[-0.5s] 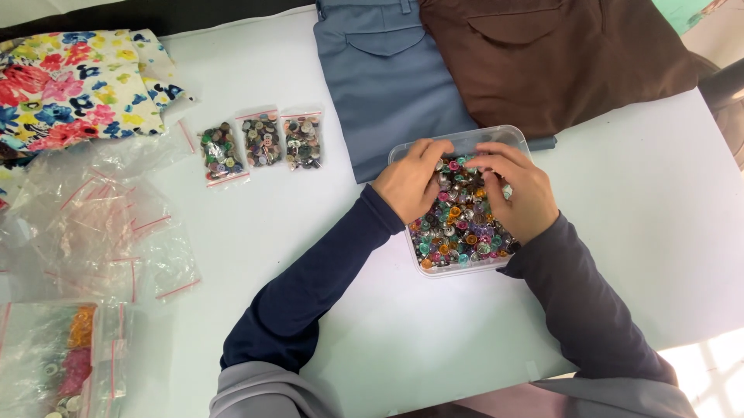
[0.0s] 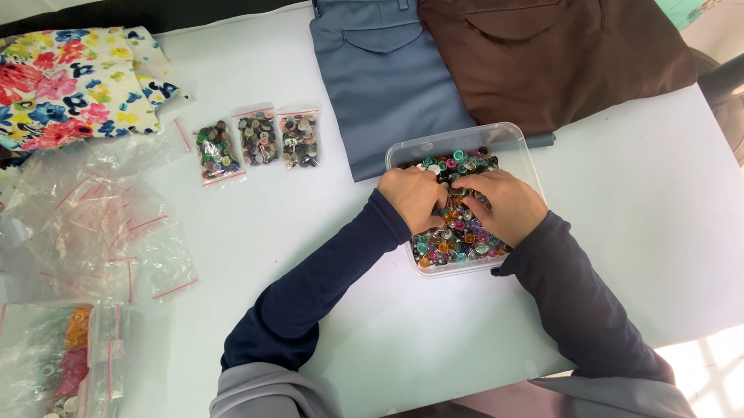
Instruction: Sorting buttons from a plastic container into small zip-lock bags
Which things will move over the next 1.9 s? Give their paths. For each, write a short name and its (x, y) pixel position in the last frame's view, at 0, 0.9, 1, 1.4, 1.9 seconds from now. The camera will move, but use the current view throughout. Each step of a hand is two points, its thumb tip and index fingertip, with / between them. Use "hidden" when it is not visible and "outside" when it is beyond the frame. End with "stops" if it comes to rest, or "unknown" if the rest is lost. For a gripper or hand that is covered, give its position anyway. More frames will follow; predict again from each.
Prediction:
clear plastic container of colorful buttons: (464, 199) (464, 199) (467, 196) (476, 213) (470, 209)
left hand: (443, 224)/(435, 210) (445, 205)/(437, 194) (437, 190)/(430, 189) (334, 209)/(341, 198) (316, 245)/(306, 236)
right hand: (469, 199)/(459, 183) (476, 173)/(472, 164) (488, 159)/(484, 154) (447, 205)/(442, 194) (338, 239)/(340, 234)

